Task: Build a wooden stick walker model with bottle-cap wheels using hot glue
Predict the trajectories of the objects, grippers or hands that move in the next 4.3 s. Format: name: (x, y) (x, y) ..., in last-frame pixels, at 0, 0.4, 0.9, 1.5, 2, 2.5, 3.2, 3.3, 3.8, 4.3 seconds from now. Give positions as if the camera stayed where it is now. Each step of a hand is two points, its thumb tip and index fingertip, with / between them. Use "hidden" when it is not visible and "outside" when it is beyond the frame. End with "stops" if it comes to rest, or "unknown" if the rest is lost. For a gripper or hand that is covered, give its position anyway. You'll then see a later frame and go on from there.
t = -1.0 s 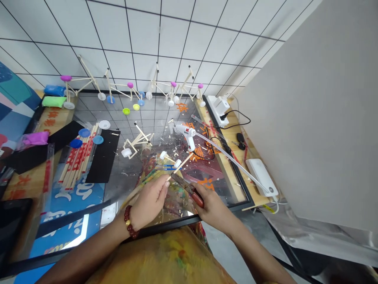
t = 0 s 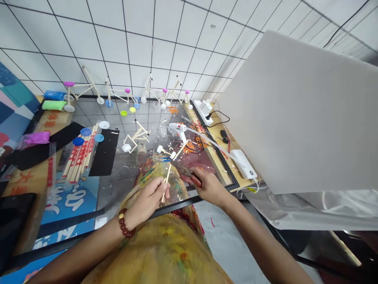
red-handled pliers: (189, 175) (185, 186) (208, 171) (205, 166) (214, 178) stops
wooden stick: (179, 152) (179, 152) (168, 156) (166, 167) (168, 166) (169, 166) (160, 157) (159, 157) (163, 162) (159, 164)
wooden stick: (166, 183) (149, 185) (155, 169) (151, 183) (151, 172) (151, 171) (148, 169) (146, 167) (146, 178) (148, 182)
wooden stick: hidden (158, 163) (164, 160) (161, 163) (157, 163) (158, 166) (152, 162) (149, 161) (151, 161) (156, 163)
left hand: (168, 184)/(167, 195) (161, 170)/(158, 175) (174, 165)/(164, 169) (167, 171)/(165, 174) (164, 169)/(163, 174) (166, 169)/(160, 177) (161, 168)/(158, 175) (160, 165)/(159, 167) (158, 163)/(158, 163) (163, 168)/(162, 169)
right hand: (192, 181)/(189, 177) (188, 199)/(187, 197) (208, 182)/(209, 171) (212, 165)/(209, 165) (176, 162)/(169, 160) (179, 165)/(173, 166) (159, 169)/(158, 170) (161, 169)/(160, 167) (161, 171)/(163, 168) (158, 172)/(160, 171)

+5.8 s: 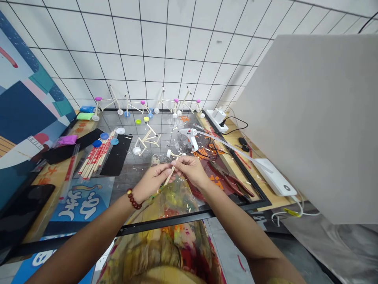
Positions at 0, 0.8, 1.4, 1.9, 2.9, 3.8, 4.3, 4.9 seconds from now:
red-handled pliers: (232, 181) (232, 181) (233, 178) (186, 186) (189, 187) (187, 183) (199, 182) (206, 175)
wooden stick: (170, 174) (166, 162) (165, 161) (170, 165) (172, 172) (166, 165) (157, 171) (158, 169)
left hand: (176, 170)/(177, 171) (168, 167)/(169, 172) (165, 166)/(168, 167) (171, 172)/(174, 172) (174, 175)/(175, 179) (168, 176)/(170, 179) (161, 173)/(161, 174) (158, 160)/(158, 159)
right hand: (171, 164)/(175, 169) (194, 174)/(199, 173) (229, 184)/(233, 194) (190, 196)/(185, 191) (192, 195)/(198, 194) (190, 193)/(189, 187) (201, 193)/(198, 175) (207, 178)/(210, 171)

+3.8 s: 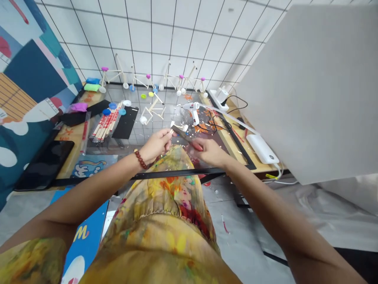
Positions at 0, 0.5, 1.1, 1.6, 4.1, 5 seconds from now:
red-handled pliers: (189, 140) (198, 147) (205, 145) (203, 142) (216, 153) (216, 153)
wooden stick: (171, 131) (162, 137) (163, 137) (170, 138) (172, 154) (172, 154)
wooden stick: hidden (160, 152) (160, 150) (160, 150) (143, 160) (143, 160)
left hand: (173, 136)/(175, 138) (167, 134)/(167, 136) (164, 126)/(164, 125) (174, 126)/(170, 132) (112, 105)/(107, 94) (156, 111)/(155, 107)
right hand: (191, 151)/(190, 148) (200, 156)/(197, 143) (205, 146)/(208, 142) (198, 143)/(198, 137) (209, 118)/(205, 120) (169, 114)/(167, 110)

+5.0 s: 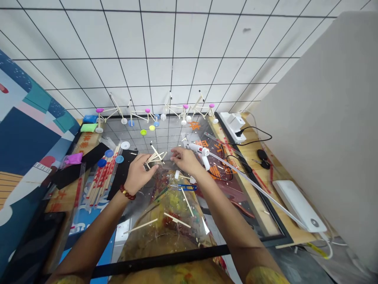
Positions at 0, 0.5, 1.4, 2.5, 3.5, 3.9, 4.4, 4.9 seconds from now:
wooden stick walker frame with white cap: (155, 157) (157, 162) (156, 162) (153, 180) (140, 200) (138, 206) (139, 201) (139, 199)
left hand: (156, 164)/(155, 157) (158, 166)/(157, 158) (152, 166)/(159, 152) (162, 168)/(159, 164) (142, 198)/(144, 195) (144, 200)/(143, 200) (144, 197)/(143, 194) (139, 192)/(140, 192)
right hand: (172, 159)/(169, 152) (171, 163)/(167, 159) (169, 161)/(167, 164) (169, 171)/(166, 155) (146, 197)/(141, 194) (148, 195)/(144, 197) (147, 194)/(144, 196) (148, 195)/(143, 187)

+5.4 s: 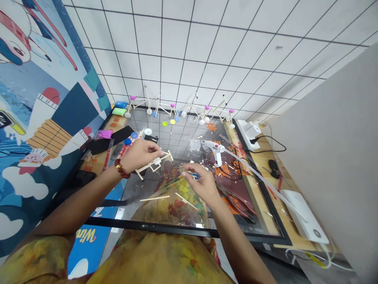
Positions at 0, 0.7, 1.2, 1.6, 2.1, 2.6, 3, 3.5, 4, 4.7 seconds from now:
wooden stick walker frame with white cap: (155, 164) (162, 169) (165, 170) (166, 163) (165, 162) (165, 160) (165, 161) (165, 161) (164, 163) (157, 163)
left hand: (164, 152)/(160, 157) (174, 142)/(173, 139) (152, 177)/(156, 150) (160, 175)/(159, 152) (161, 173)/(159, 153) (160, 172)/(158, 154) (159, 173)/(156, 155) (159, 173)/(157, 156) (158, 171)/(157, 153) (155, 164)/(152, 148)
right hand: (185, 172)/(183, 169) (174, 165)/(173, 166) (177, 166)/(174, 169) (176, 164)/(176, 171) (176, 166)/(174, 167) (175, 166)/(173, 165) (176, 165)/(176, 164) (176, 163)/(174, 160) (177, 164)/(175, 165) (171, 170)/(168, 172)

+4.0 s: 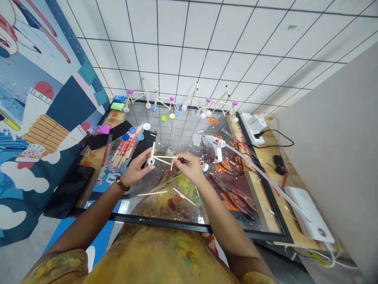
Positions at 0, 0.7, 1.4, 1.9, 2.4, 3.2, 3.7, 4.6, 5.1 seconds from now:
wooden stick walker frame with white cap: (162, 159) (154, 158) (152, 156) (154, 155) (159, 156) (161, 157) (162, 160) (163, 160) (166, 160)
left hand: (155, 167)/(154, 148) (152, 160)/(149, 143) (160, 164)/(170, 156) (161, 158)/(169, 156) (167, 167)/(178, 159) (160, 167)/(161, 143) (158, 160)/(160, 149) stops
right hand: (174, 159)/(173, 160) (168, 166)/(165, 168) (171, 160)/(167, 162) (174, 158)/(172, 157) (176, 161)/(172, 161) (174, 168)/(171, 167) (174, 167)/(172, 168) (173, 168)/(170, 169) (178, 166)/(179, 167)

